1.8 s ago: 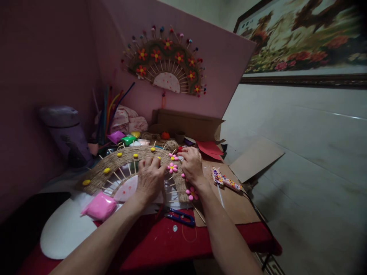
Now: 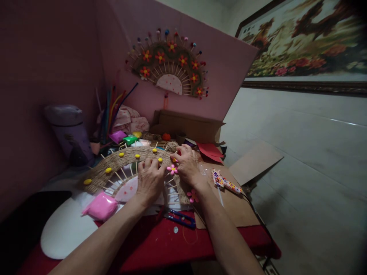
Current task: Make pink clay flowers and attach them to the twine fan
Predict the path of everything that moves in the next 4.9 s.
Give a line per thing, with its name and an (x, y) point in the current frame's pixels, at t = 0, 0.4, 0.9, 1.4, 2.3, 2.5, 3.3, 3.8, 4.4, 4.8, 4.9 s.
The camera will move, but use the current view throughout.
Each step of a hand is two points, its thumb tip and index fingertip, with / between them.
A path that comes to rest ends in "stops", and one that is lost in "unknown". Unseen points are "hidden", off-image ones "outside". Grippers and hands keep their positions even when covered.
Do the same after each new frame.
lump of pink clay: hidden hidden hidden hidden (158, 165) (156, 161) (164, 171) (159, 165) (157, 171) (160, 178) (160, 178)
small pink clay petal: hidden hidden hidden hidden hidden hidden hidden hidden (176, 160) (170, 164) (170, 165)
left hand: (165, 170)/(165, 170) (165, 171)/(166, 169) (165, 171)/(166, 169) (164, 171)/(166, 170) (160, 167)/(166, 158) (163, 160)/(163, 155) (170, 164)/(166, 164) (167, 162)/(164, 163) (164, 157)/(164, 165) (170, 163)/(168, 173) (171, 164)/(165, 174)
right hand: (172, 163)/(169, 158) (173, 162)/(170, 158) (173, 163)/(170, 159) (184, 160)/(175, 158) (192, 157)/(183, 151) (191, 155)/(183, 150) (168, 165)/(168, 167) (167, 166)/(166, 166) (177, 159)/(173, 162) (168, 167)/(169, 165) (168, 167)/(168, 161)

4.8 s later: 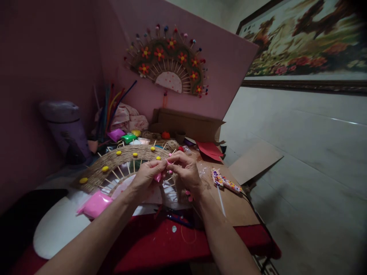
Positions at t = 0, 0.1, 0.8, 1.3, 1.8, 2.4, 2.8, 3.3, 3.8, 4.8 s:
lump of pink clay: (158, 176) (158, 176) (157, 176) (156, 176) (157, 174) (151, 170) (156, 168) (157, 172) stops
small pink clay petal: (168, 162) (168, 163) (167, 163) (167, 163) (166, 163) (175, 156) (169, 160) (167, 161) stops
left hand: (168, 161)/(166, 171) (169, 162)/(164, 172) (169, 162)/(166, 169) (168, 161)/(166, 168) (166, 158)/(163, 168) (159, 161)/(157, 156) (164, 159)/(163, 159) (168, 160)/(166, 167) stops
right hand: (166, 165)/(167, 163) (166, 165)/(167, 159) (166, 165)/(166, 163) (167, 164)/(167, 163) (168, 162)/(169, 165) (179, 155)/(178, 154) (172, 159)/(170, 157) (168, 162)/(169, 158) (165, 165)/(165, 160) (166, 164)/(167, 162)

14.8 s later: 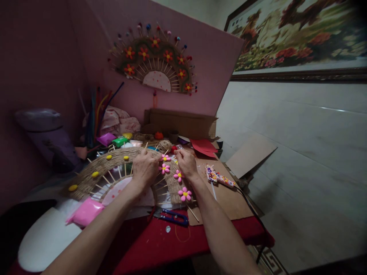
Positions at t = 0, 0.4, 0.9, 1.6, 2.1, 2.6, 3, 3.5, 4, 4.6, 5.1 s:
lump of pink clay: hidden hidden hidden (148, 163) (153, 165) (149, 163) (150, 162) (145, 170) (151, 176) stops
small pink clay petal: hidden hidden hidden hidden hidden hidden hidden (168, 155) (160, 160) stops
left hand: (158, 162)/(160, 158) (156, 160)/(161, 154) (150, 156)/(154, 148) (150, 155)/(152, 152) (158, 158)/(158, 161) (157, 159)/(155, 156) (158, 160)/(156, 156) (151, 153)/(152, 163) (160, 159)/(158, 168) (162, 163)/(158, 171) (160, 162)/(160, 169)
right hand: (175, 151)/(173, 155) (175, 150)/(174, 156) (176, 150)/(175, 157) (166, 157)/(163, 157) (159, 163)/(157, 163) (157, 164)/(157, 164) (157, 165)/(157, 164) (171, 153)/(169, 156) (159, 162)/(162, 160) (158, 167)/(157, 164) (158, 166)/(157, 162)

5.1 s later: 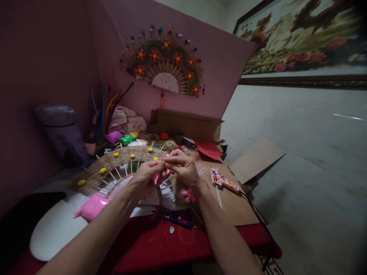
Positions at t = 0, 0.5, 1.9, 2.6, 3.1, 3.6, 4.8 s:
small pink clay petal: (166, 160) (165, 162) (167, 159) (175, 153) (196, 150) stops
left hand: (167, 161)/(166, 168) (165, 159)/(165, 168) (168, 160)/(166, 168) (163, 157)/(166, 164) (160, 161)/(161, 156) (145, 154)/(146, 148) (159, 164)/(167, 158)
right hand: (165, 165)/(164, 161) (165, 164)/(166, 161) (164, 165)/(165, 163) (174, 153)/(174, 153) (197, 150)/(195, 150) stops

